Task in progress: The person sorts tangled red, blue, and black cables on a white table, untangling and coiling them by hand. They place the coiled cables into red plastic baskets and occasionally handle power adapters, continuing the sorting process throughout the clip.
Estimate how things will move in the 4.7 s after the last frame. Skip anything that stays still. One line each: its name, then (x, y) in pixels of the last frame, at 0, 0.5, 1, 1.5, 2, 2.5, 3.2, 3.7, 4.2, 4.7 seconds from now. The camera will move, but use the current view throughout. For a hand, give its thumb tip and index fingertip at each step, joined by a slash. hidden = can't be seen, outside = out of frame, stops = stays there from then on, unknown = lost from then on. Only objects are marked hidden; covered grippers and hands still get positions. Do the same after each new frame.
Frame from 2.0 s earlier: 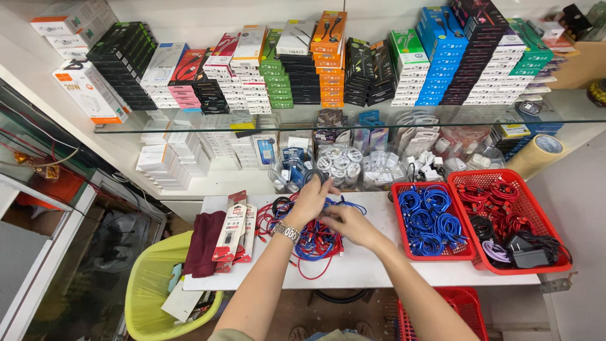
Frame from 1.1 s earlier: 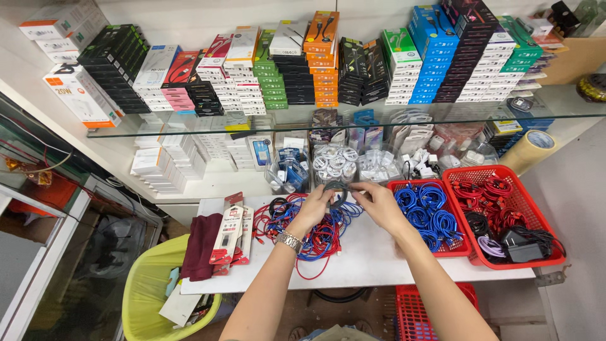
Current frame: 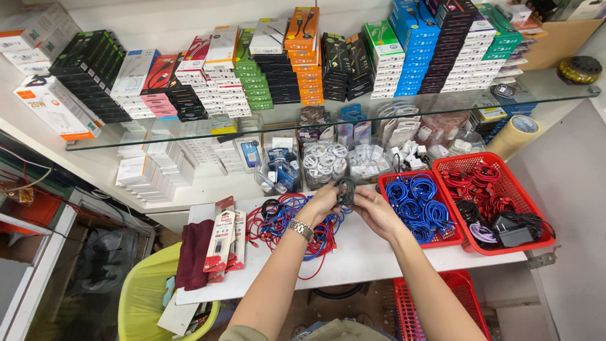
dark gray coiled cable: (345, 193) (372, 191) (430, 207) (469, 206) (467, 209) (465, 212) (466, 207) (469, 214) stops
left hand: (340, 186)/(347, 189) (364, 192)/(366, 194) (422, 206)/(421, 205) (461, 206)/(459, 197) (463, 206)/(461, 195) (457, 211)/(459, 211) (466, 216)/(460, 217) (463, 204)/(460, 205) (387, 190)/(388, 193) (282, 210)/(285, 210)
right hand: (353, 195)/(345, 191) (376, 197)/(370, 195) (437, 212)/(436, 203) (475, 209)/(476, 204) (481, 211)/(480, 205) (479, 216)/(480, 204) (476, 216)/(475, 207) (485, 196)/(483, 194) (399, 195)/(402, 195) (312, 221)/(311, 220)

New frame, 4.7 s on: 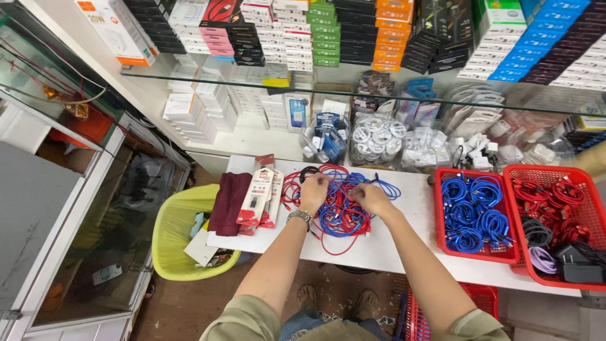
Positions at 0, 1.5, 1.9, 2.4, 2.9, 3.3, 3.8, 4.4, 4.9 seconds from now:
blue braided cable: hidden (358, 149) (360, 138) (388, 131) (346, 148) (314, 129) (358, 127) (361, 146) (362, 150)
left hand: (326, 178)/(329, 179) (353, 141)/(347, 143) (358, 132)/(354, 135) (341, 162)/(339, 160) (346, 131)/(354, 135) (296, 108)/(299, 108) (351, 157)/(352, 167) (310, 128)/(322, 133) (343, 141)/(356, 152)
right hand: (355, 197)/(353, 195) (362, 165)/(369, 166) (367, 153)/(359, 151) (416, 123)/(408, 133) (347, 171)/(346, 142) (348, 160)/(343, 171) (383, 122)/(372, 121) (409, 186)/(398, 182) (372, 158)/(360, 166)

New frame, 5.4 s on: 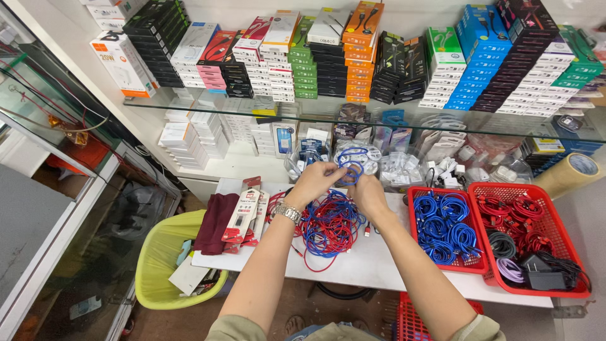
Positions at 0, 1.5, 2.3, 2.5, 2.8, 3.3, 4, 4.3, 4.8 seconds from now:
blue braided cable: (351, 167) (348, 168) (343, 188) (343, 171) (339, 175) (328, 180) (331, 168) (319, 172) (322, 170)
left hand: (344, 172)/(338, 177) (328, 170)/(328, 177) (300, 154)/(308, 155) (330, 161)/(338, 162) (319, 159)/(325, 166) (319, 158)/(327, 163) (322, 152)/(336, 157) (326, 136)/(335, 141) (322, 140)/(330, 151)
right hand: (351, 185)/(350, 178) (375, 170)/(370, 176) (403, 216)/(394, 216) (353, 183)/(351, 175) (367, 177)/(362, 182) (362, 206)/(363, 182) (365, 176)/(359, 175) (309, 225)/(301, 235) (340, 252)/(350, 256)

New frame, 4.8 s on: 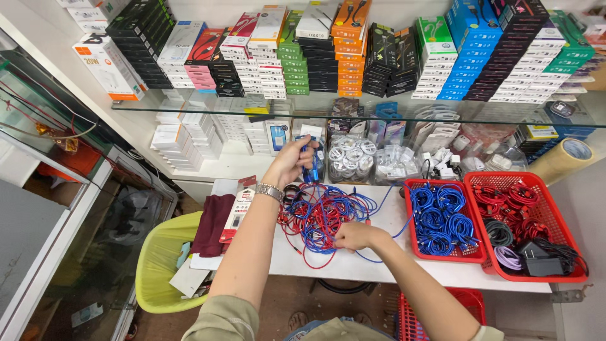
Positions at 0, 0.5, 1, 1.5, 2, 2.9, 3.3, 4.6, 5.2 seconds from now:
blue braided cable: (311, 166) (320, 169) (353, 154) (364, 177) (355, 194) (348, 162) (348, 199) (391, 207) (429, 204)
left hand: (308, 135)/(316, 146) (328, 158)/(332, 165) (352, 143)/(360, 143) (354, 164)/(357, 174) (352, 193)/(339, 208) (345, 151)/(352, 157) (353, 197)/(343, 211) (397, 191)/(398, 202) (414, 215)/(421, 205)
right hand: (335, 246)/(345, 249) (339, 211)/(332, 218) (342, 190)/(334, 195) (370, 177)/(367, 182) (375, 185)/(372, 185) (350, 192)/(347, 196) (376, 193)/(373, 189) (397, 199)/(392, 201) (418, 207)/(415, 200)

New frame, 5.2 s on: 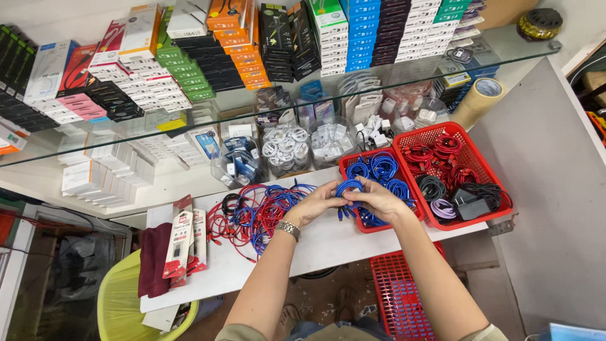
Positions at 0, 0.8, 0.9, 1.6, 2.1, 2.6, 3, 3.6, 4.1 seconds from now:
blue braided cable: (349, 193) (367, 168) (362, 165) (357, 175) stops
red cable: hidden hidden hidden hidden (247, 208) (218, 192) (166, 168) (271, 181) (260, 178)
tangle of red and blue cables: (256, 218) (256, 218) (256, 218) (256, 218) (256, 218) (259, 227) (278, 213) (268, 217) (262, 216)
left hand: (346, 203)/(352, 191) (362, 174)/(353, 169) (359, 170)/(349, 165) (292, 181)/(288, 176) (250, 206)/(251, 205) (269, 199)/(270, 186) (289, 211)/(274, 195) (270, 172)/(268, 170) (245, 181)/(251, 177)
right hand: (347, 195)/(345, 187) (368, 176)/(373, 168) (367, 174)/(370, 161) (316, 182)/(314, 175) (282, 216)/(291, 208) (269, 165)/(270, 173) (280, 114)/(271, 121) (314, 174)/(316, 155) (317, 153)/(317, 154)

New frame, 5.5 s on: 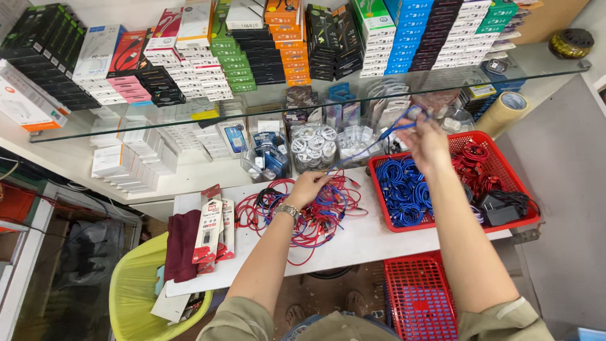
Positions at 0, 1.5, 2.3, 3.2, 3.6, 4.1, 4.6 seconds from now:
blue braided cable: (383, 137) (342, 162) (306, 172) (316, 169) (309, 174) (308, 169) (339, 169)
left hand: (330, 177)/(330, 181) (341, 164)/(341, 165) (294, 164)/(294, 169) (317, 171)/(316, 168) (298, 154)/(300, 160) (282, 161)/(289, 166) (294, 181)/(296, 183)
right hand: (419, 120)/(415, 115) (350, 159)/(352, 155) (332, 180)/(336, 170) (322, 173)/(321, 169) (339, 197)/(332, 194) (347, 167)/(344, 173) (412, 118)/(405, 128)

